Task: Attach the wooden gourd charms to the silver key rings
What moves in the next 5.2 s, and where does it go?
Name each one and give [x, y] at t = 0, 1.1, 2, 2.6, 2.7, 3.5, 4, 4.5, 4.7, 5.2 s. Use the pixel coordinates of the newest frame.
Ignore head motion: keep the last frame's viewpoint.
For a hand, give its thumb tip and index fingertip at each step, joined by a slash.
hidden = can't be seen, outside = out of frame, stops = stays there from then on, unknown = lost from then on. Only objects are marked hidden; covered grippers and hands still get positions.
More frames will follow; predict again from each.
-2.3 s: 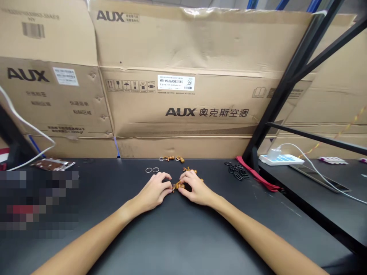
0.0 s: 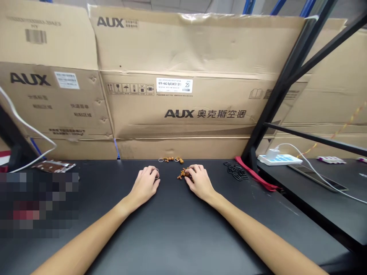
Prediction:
silver key ring: [161, 160] [168, 166] [170, 196] [169, 193] [169, 192] [170, 192] [170, 191] [171, 191] [169, 190] [159, 179]
wooden gourd charm: [169, 159] [173, 159] [173, 193] [174, 191] [174, 190] [175, 189] [175, 188] [178, 184] [180, 179] [184, 173]
left hand: [159, 179]/[159, 179] [169, 173]/[168, 174] [170, 198]/[168, 199] [169, 195]/[169, 197] [168, 193]/[169, 197] [169, 194]/[168, 197] [169, 194]/[170, 197] [169, 194]/[171, 198] [168, 193]/[169, 196] [158, 180]/[157, 183]
right hand: [186, 177]/[184, 175] [178, 184]/[178, 179] [177, 190]/[177, 193] [176, 189]/[177, 193] [177, 189]/[177, 192] [177, 188]/[177, 191] [178, 186]/[178, 189] [180, 184]/[179, 187] [181, 181]/[180, 184] [187, 176]/[185, 177]

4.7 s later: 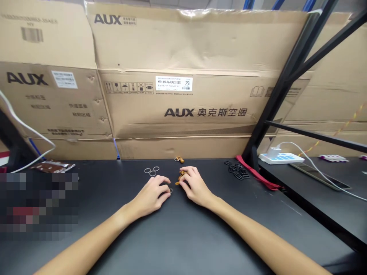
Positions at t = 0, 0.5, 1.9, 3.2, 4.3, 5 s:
silver key ring: [170, 190] [159, 179] [157, 175] stops
wooden gourd charm: [180, 179] [185, 173] hidden hidden hidden hidden
silver key ring: [176, 159] [176, 159] [172, 189] stops
wooden gourd charm: [181, 160] [181, 160] [172, 181] [174, 188] stops
left hand: [169, 193]/[169, 196] [158, 180]/[157, 182] [167, 199]/[173, 194] [169, 195]/[170, 198] [170, 193]/[174, 196] [170, 194]/[170, 198]
right hand: [182, 181]/[181, 184] [188, 176]/[185, 177] [180, 186]/[175, 180] [177, 190]/[178, 193] [177, 185]/[180, 191] [177, 189]/[179, 193]

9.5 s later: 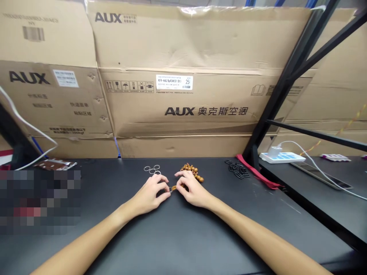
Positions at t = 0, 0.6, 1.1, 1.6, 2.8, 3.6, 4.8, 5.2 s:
silver key ring: [170, 189] [169, 191] [168, 192] hidden [151, 170] stops
wooden gourd charm: [175, 187] [173, 190] [172, 191] [181, 177] [193, 170] stops
left hand: [169, 193]/[168, 195] [169, 192]/[169, 196] [171, 196]/[168, 198] [167, 191]/[165, 194] [168, 193]/[169, 179] [167, 189]/[165, 176] [166, 190]/[165, 178] [164, 187]/[162, 177]
right hand: [178, 186]/[179, 191] [176, 189]/[177, 193] [175, 189]/[177, 193] [184, 177]/[183, 180] [173, 194]/[170, 179] [176, 191]/[174, 175] [176, 192]/[174, 177] [179, 184]/[176, 179]

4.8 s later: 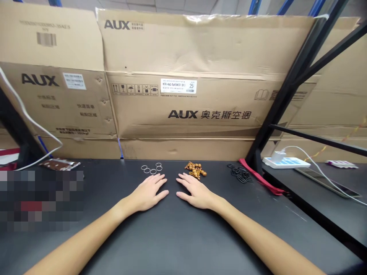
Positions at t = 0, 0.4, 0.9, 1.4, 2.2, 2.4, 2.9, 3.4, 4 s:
silver key ring: [153, 171] [153, 171] [164, 180] [164, 187] [169, 189] [169, 191] [170, 192] stops
wooden gourd charm: [196, 173] [196, 173] [185, 178] [180, 187] [176, 189] [174, 190] [177, 191] stops
left hand: [168, 192]/[168, 181] [166, 189]/[164, 179] [166, 190]/[167, 184] [163, 187]/[164, 192] [168, 187]/[166, 194] [169, 188]/[167, 195] [169, 190]/[167, 197] stops
right hand: [178, 194]/[177, 180] [182, 187]/[178, 182] [188, 181]/[181, 177] [181, 188]/[177, 188] [177, 189]/[177, 193] stops

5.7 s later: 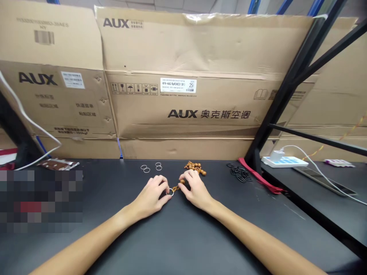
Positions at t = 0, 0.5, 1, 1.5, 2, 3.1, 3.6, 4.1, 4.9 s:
silver key ring: [159, 168] [159, 168] [159, 168] [159, 168] [159, 168] [170, 191] [170, 188] stops
wooden gourd charm: hidden hidden hidden hidden hidden [188, 178] [184, 184] [184, 187] [183, 188]
silver key ring: [171, 192] [175, 163] stops
wooden gourd charm: [179, 184] [179, 160] stops
left hand: [171, 196]/[167, 197] [169, 195]/[170, 183] [169, 195]/[170, 183] [169, 195]/[170, 183] [165, 189]/[164, 177] [171, 200]/[173, 193] [168, 194]/[172, 193] [167, 190]/[166, 195] [165, 187]/[165, 191]
right hand: [181, 184]/[181, 186] [177, 192]/[175, 180] unknown

